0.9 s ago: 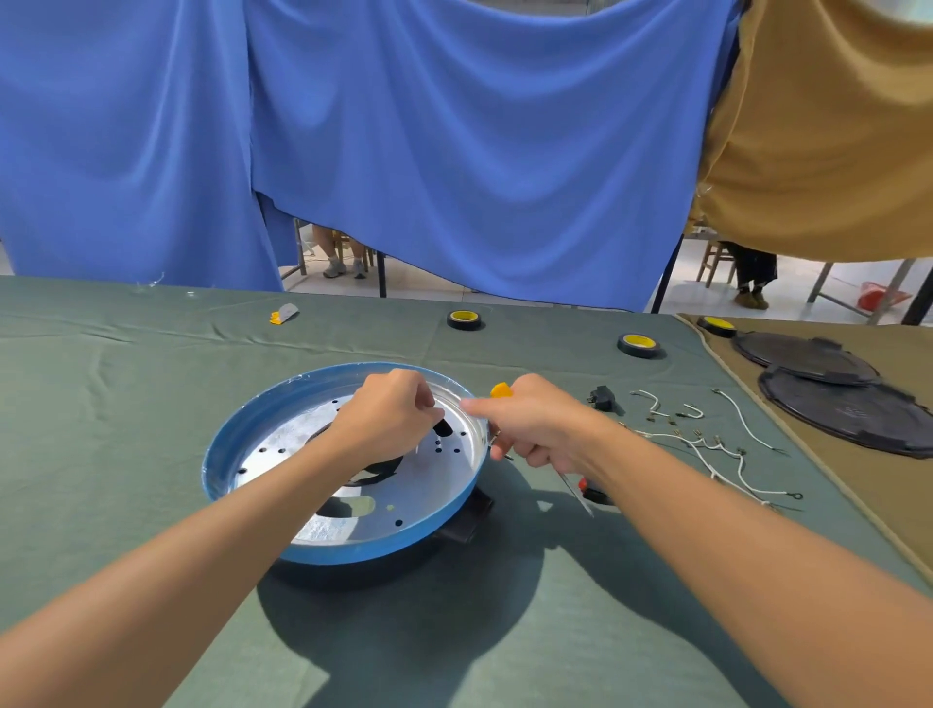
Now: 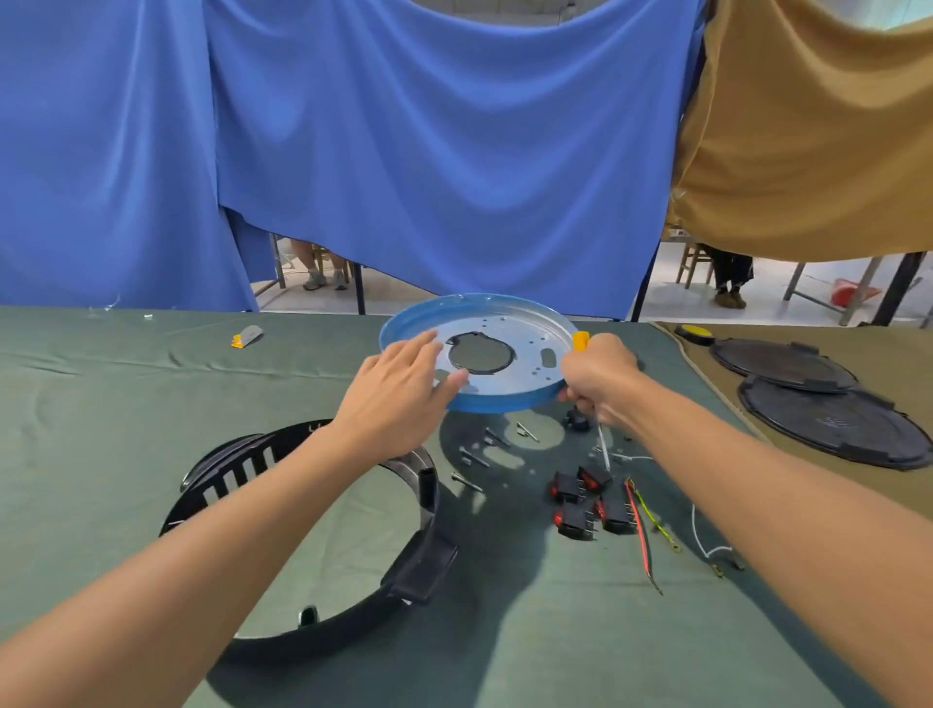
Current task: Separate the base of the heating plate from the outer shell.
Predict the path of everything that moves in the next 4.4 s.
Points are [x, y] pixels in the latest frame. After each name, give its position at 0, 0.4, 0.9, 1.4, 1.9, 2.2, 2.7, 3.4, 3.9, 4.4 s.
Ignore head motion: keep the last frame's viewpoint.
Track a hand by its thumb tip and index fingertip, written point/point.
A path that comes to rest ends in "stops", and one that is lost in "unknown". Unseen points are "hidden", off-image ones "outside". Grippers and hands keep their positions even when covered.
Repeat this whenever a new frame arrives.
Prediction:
blue round metal base plate: [480, 352] [499, 362] [490, 369] [474, 374] stops
black plastic ring shell: [306, 537] [306, 537] [306, 537] [313, 537] [311, 547] [310, 550] [303, 541] [272, 567] [275, 568] [301, 545]
yellow-handled screwdriver: [590, 382] [578, 386] [566, 399] [502, 344] [426, 407] [422, 414] [408, 409] [465, 451] [466, 478] [499, 457]
left hand: [463, 370]/[442, 343] [450, 414]/[417, 398] [448, 416]/[423, 413] [406, 426]/[393, 432] [390, 432]/[386, 434] [390, 432]/[388, 437] [377, 407]/[377, 412] [351, 441]/[350, 451] [354, 441]/[352, 453] [379, 428]/[376, 437]
right hand: [578, 365]/[572, 368] [566, 367]/[571, 369] [559, 388]/[559, 376] [482, 285]/[475, 351] [403, 373]/[437, 399] [399, 387]/[439, 411] [384, 387]/[431, 405] [424, 468]/[436, 471] [446, 500]/[455, 497] [471, 462]/[483, 444]

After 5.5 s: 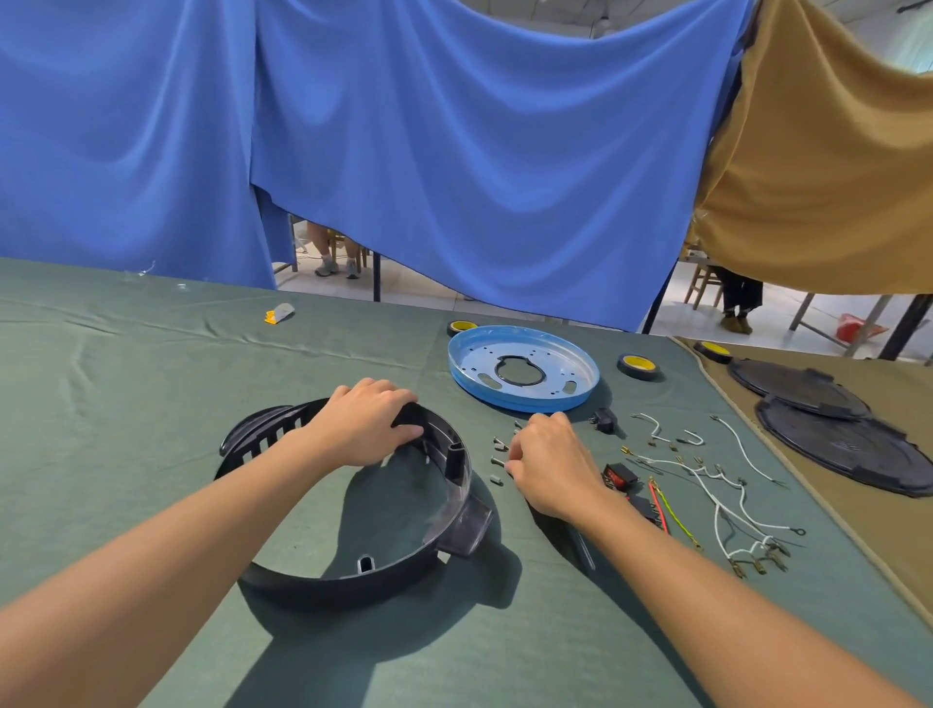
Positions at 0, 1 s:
black plastic ring shell: [347, 499] [364, 426]
yellow-handled screwdriver: [571, 531] [550, 471]
left hand: [422, 421]/[416, 390] [403, 385]/[397, 391]
right hand: [504, 454]/[510, 452] [445, 433]/[448, 432]

